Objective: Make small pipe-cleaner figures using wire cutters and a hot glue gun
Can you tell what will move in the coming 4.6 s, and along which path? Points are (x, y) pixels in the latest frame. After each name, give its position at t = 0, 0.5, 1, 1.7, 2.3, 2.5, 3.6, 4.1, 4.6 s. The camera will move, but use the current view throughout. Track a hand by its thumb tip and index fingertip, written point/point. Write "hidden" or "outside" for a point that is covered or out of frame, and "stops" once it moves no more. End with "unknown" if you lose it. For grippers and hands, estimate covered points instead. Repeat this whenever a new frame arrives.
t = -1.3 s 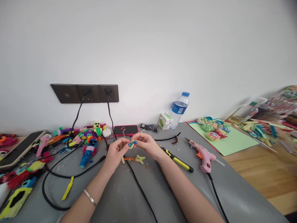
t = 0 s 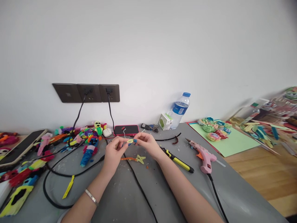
yellow and black wire cutters: (176, 159) (176, 159) (176, 159) (176, 159) (176, 159) (176, 159) (162, 163) (161, 150) (150, 155)
pale yellow pipe cleaner: (130, 141) (130, 141) (124, 138) (132, 145) (132, 143) (133, 142) (124, 136) (125, 137) (126, 137)
left hand: (127, 143)/(129, 142) (131, 143)/(131, 141) (128, 139)/(127, 139) (132, 142)/(132, 145) (134, 142)/(135, 148) (135, 144)/(136, 149) (125, 141)/(122, 145) stops
right hand: (134, 140)/(134, 140) (132, 142)/(133, 143) (134, 139)/(133, 141) (132, 141)/(134, 144) (134, 139)/(135, 142) (134, 139)/(135, 142) (159, 163)/(160, 150) (159, 145)/(147, 139) (148, 145)/(137, 147)

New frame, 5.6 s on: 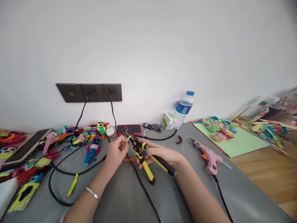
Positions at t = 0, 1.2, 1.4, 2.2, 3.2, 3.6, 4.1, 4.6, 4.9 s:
yellow and black wire cutters: (147, 157) (161, 133) (164, 138) (165, 148) stops
pale yellow pipe cleaner: (129, 139) (127, 141) (127, 141) (121, 153) (131, 141) (132, 140) (132, 143) (132, 140) (132, 140)
left hand: (127, 143)/(123, 148) (132, 148)/(133, 148) (130, 144)/(131, 144) (121, 139)/(121, 135) (128, 138)/(130, 134) (132, 142)/(134, 139) (133, 146)/(135, 145) (130, 144)/(132, 140) (128, 142)/(132, 141)
right hand: (143, 156)/(133, 145) (160, 127)/(148, 122) (158, 134)/(152, 125) (135, 148)/(133, 146) (136, 137)/(137, 139) (135, 138)/(136, 139) (135, 142)/(133, 142) (136, 138)/(137, 140) (136, 138)/(137, 141)

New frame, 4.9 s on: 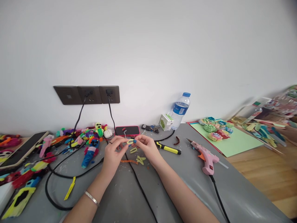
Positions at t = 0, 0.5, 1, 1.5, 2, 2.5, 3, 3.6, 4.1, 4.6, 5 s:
yellow and black wire cutters: (162, 148) (162, 148) (162, 148) (162, 148) (155, 149) (161, 147) (152, 147) (143, 160) (142, 158) (138, 159) (143, 151)
pale yellow pipe cleaner: (130, 141) (130, 142) (129, 141) (123, 138) (128, 140) (126, 138) (122, 136) stops
left hand: (127, 144)/(130, 142) (126, 144)/(128, 147) (129, 142)/(129, 141) (126, 139)/(127, 141) (128, 141)/(127, 141) (125, 140)/(126, 139) (122, 137)/(121, 139) stops
right hand: (134, 139)/(135, 142) (134, 140)/(135, 142) (131, 143)/(132, 146) (131, 146)/(130, 146) (157, 161)/(158, 143) (163, 152)/(160, 141) (154, 141)/(142, 146) (143, 153)/(138, 162) (140, 154)/(135, 159) (133, 161)/(133, 157) (138, 152)/(136, 148)

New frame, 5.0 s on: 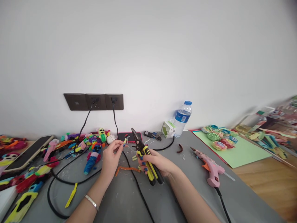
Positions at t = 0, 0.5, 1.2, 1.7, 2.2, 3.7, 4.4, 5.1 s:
yellow and black wire cutters: (146, 158) (160, 145) (161, 156) (171, 156) stops
pale yellow pipe cleaner: (125, 142) (135, 153) (135, 152) (136, 151) (135, 149) (136, 146) (135, 149) (136, 149)
left hand: (123, 145)/(124, 146) (131, 153)/(134, 154) (132, 152)/(132, 152) (133, 152)/(133, 153) (131, 150)/(132, 150) (128, 149)/(130, 151) (131, 150)/(131, 152) (132, 150)/(131, 152)
right hand: (141, 159)/(139, 155) (157, 149)/(160, 144) (155, 145)/(158, 142) (140, 150)/(139, 152) (142, 148)/(140, 150) stops

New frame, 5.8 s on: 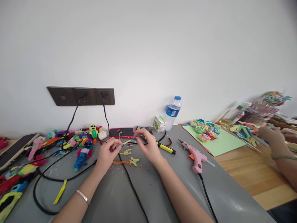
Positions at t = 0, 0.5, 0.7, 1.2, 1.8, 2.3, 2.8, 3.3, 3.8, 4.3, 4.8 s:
pink hot glue gun: (195, 154) (194, 153) (196, 155) (199, 134) (150, 128) (144, 138) (141, 140) stops
pale yellow pipe cleaner: (126, 142) (127, 142) (127, 143) (125, 141) (121, 137) stops
left hand: (120, 145)/(121, 146) (120, 145)/(122, 146) (120, 145)/(121, 147) (119, 144)/(120, 145) (115, 142)/(115, 142) stops
right hand: (138, 138)/(135, 135) (191, 154)/(202, 166) (192, 161)/(202, 171) (186, 145)/(187, 147) (151, 134)/(148, 140) (143, 145)/(142, 151) (141, 147)/(139, 153) stops

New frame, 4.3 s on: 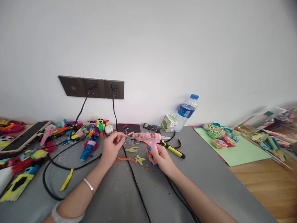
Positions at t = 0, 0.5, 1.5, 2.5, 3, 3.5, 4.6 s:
pink hot glue gun: (148, 138) (149, 137) (151, 137) (151, 138) (150, 139) (150, 140) (212, 155)
right hand: (147, 146)/(148, 154) (148, 146)/(148, 152) (148, 146)/(149, 152) (148, 148)/(154, 156) (149, 149)/(157, 156) (150, 150)/(158, 156) (207, 152)/(219, 173)

